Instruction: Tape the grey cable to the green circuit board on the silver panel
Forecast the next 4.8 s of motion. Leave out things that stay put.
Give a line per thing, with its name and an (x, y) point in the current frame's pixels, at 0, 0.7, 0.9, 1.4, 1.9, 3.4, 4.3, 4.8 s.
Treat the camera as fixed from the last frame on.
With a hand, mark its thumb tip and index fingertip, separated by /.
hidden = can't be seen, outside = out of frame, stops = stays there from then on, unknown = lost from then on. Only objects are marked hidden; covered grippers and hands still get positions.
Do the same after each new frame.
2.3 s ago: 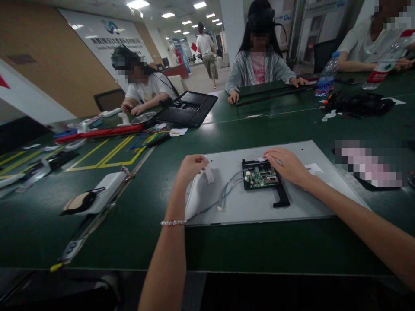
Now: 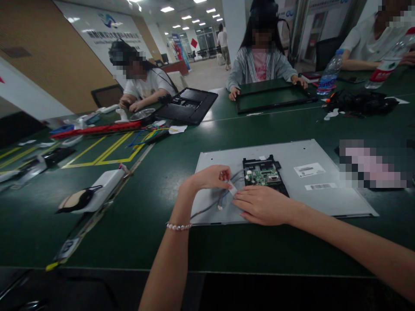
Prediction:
long translucent tape strip: (231, 188) (232, 188) (232, 188) (232, 189) (232, 188) (230, 186) (213, 176) hidden
left hand: (231, 188)/(229, 181) (229, 186)/(229, 182) (229, 185)/(229, 181) (232, 187)/(229, 182) (232, 189)/(229, 182) (225, 164)/(225, 166) (210, 165)/(216, 166) (238, 165)/(240, 154)
right hand: (241, 216)/(233, 205) (240, 214)/(233, 205) (240, 216)/(232, 205) (241, 215)/(232, 206) (241, 215)/(233, 204) (238, 229)/(234, 225) (240, 229)/(234, 224) (268, 159)/(264, 155)

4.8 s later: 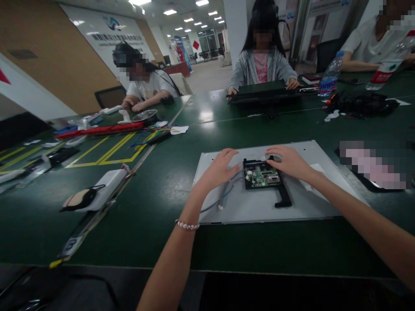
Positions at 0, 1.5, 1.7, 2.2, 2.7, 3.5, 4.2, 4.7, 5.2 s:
long translucent tape strip: hidden (211, 169) (211, 169) (211, 174) (211, 180) (211, 178) (226, 181) (228, 186) (231, 187)
left hand: (239, 166)/(241, 154) (253, 190)/(252, 158) (252, 190)/(252, 159) (232, 163)/(234, 151) (210, 170)/(217, 167) (209, 172)/(215, 168) (224, 178)/(226, 176) (223, 182)/(227, 181) (223, 186)/(227, 186)
right hand: (268, 160)/(264, 156) (269, 158)/(263, 157) (267, 159)/(262, 160) (268, 162)/(262, 160) (268, 162)/(261, 159) (267, 161)/(262, 163) (241, 202)/(231, 191) (238, 216)/(231, 202) (237, 219)/(230, 201)

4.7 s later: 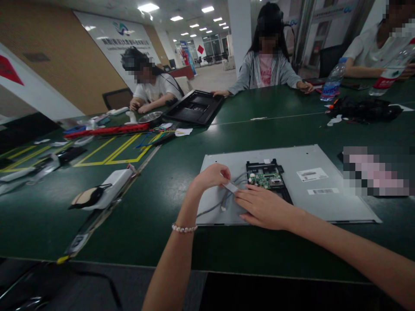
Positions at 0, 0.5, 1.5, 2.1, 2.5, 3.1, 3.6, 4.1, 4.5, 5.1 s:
silver metal panel: (278, 186) (278, 186) (278, 186) (278, 186) (278, 186) (278, 186) (239, 185) (198, 176) (189, 175) (193, 176)
green circuit board in black bracket: (265, 177) (265, 177) (265, 177) (265, 177) (265, 177) (265, 177) (232, 178) (193, 170) (182, 170) (185, 167)
grey cable: (222, 200) (222, 200) (222, 200) (222, 200) (222, 200) (222, 200) (222, 200) (222, 200) (222, 200) (146, 186)
long translucent tape strip: (231, 187) (234, 189) (228, 183) (222, 186) (227, 189) (221, 181) (138, 162) stops
left hand: (226, 183)/(230, 182) (226, 187)/(230, 188) (222, 191)/(222, 187) (225, 197)/(223, 191) (226, 195)/(225, 190) (230, 186)/(226, 183) (215, 161)/(214, 166) (224, 168)/(222, 173) (217, 168)/(216, 167) (199, 166)/(191, 160)
right hand: (241, 217)/(234, 203) (240, 220)/(233, 202) (228, 228)/(228, 208) (236, 226)/(231, 213) (264, 194)/(252, 182) (340, 216)/(330, 189) (301, 226)/(289, 197) (239, 211)/(238, 187) (225, 208)/(225, 185) unknown

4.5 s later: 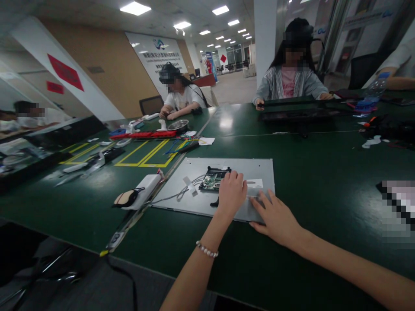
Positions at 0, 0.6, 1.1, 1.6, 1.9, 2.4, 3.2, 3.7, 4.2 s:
green circuit board in black bracket: (212, 181) (212, 176) (204, 166) (203, 168) (203, 168) (203, 168) (207, 167) stops
grey cable: (180, 194) (179, 192) (177, 186) (178, 182) stops
long translucent tape strip: (190, 186) (190, 186) (190, 186) (190, 186) (190, 186) (188, 165) (201, 153) (199, 153) (196, 154)
left hand: (245, 182)/(243, 181) (225, 177)/(217, 170) (214, 165)/(209, 164) (198, 184)/(194, 174) (188, 184)/(185, 175) (184, 165)/(184, 168) (209, 158)/(212, 157) (208, 156)/(211, 152) (203, 158)/(205, 152)

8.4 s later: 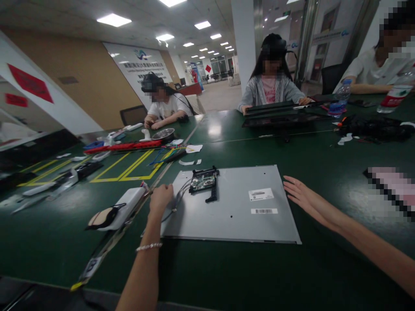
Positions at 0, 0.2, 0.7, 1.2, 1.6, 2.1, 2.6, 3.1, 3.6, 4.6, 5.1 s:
silver metal panel: (228, 201) (233, 202) (248, 203) (266, 208) (300, 215) stops
green circuit board in black bracket: (204, 182) (204, 182) (204, 182) (204, 182) (204, 182) (254, 186) (272, 196) (280, 199) (286, 202) stops
grey cable: (176, 202) (176, 202) (176, 202) (176, 202) (176, 202) (230, 219) (238, 229) (240, 230) stops
long translucent tape strip: (186, 163) (186, 163) (186, 163) (186, 163) (186, 163) (186, 163) (186, 163) (186, 163) (181, 162) (181, 169) (183, 185)
small white tape piece: (199, 162) (199, 162) (199, 162) (199, 162) (199, 162) (199, 162) (199, 162) (199, 162) (199, 162) (199, 161) (200, 174)
left hand: (171, 185)/(170, 191) (172, 185)/(170, 191) (188, 186)/(185, 194) (200, 187)/(198, 196) (228, 188)/(222, 171) (250, 201)/(243, 170) (266, 213)/(258, 178) (271, 218)/(263, 179) (200, 167)/(196, 159) (203, 166)/(198, 160) (207, 182)/(201, 175)
right hand: (296, 184)/(286, 177) (301, 183)/(290, 176) (320, 176)/(310, 172) (321, 180)/(321, 169) (312, 191)/(312, 176) (315, 197)/(310, 182) unknown

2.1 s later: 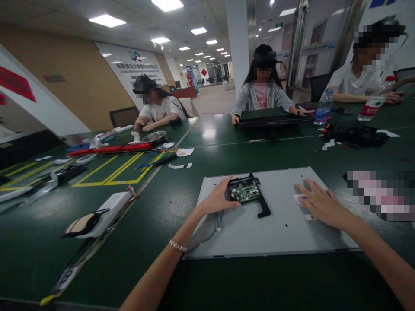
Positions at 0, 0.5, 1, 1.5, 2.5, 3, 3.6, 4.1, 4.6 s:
green circuit board in black bracket: (244, 191) (261, 200) (266, 203) (271, 205) stops
grey cable: (215, 223) (224, 233) (228, 235) stops
long translucent tape strip: (176, 166) (176, 166) (176, 166) (172, 166) (172, 174) (173, 190) (181, 195) stops
small white tape piece: (189, 165) (189, 165) (189, 165) (189, 165) (191, 165) (191, 179) (193, 181) (196, 185) (196, 185)
left hand: (239, 205)/(233, 175) (255, 217)/(248, 182) (259, 222)/(252, 184) (192, 171)/(188, 163) (195, 171)/(191, 165) (199, 187)/(193, 180) (210, 191)/(206, 181) (260, 226)/(259, 186) (286, 226)/(287, 194)

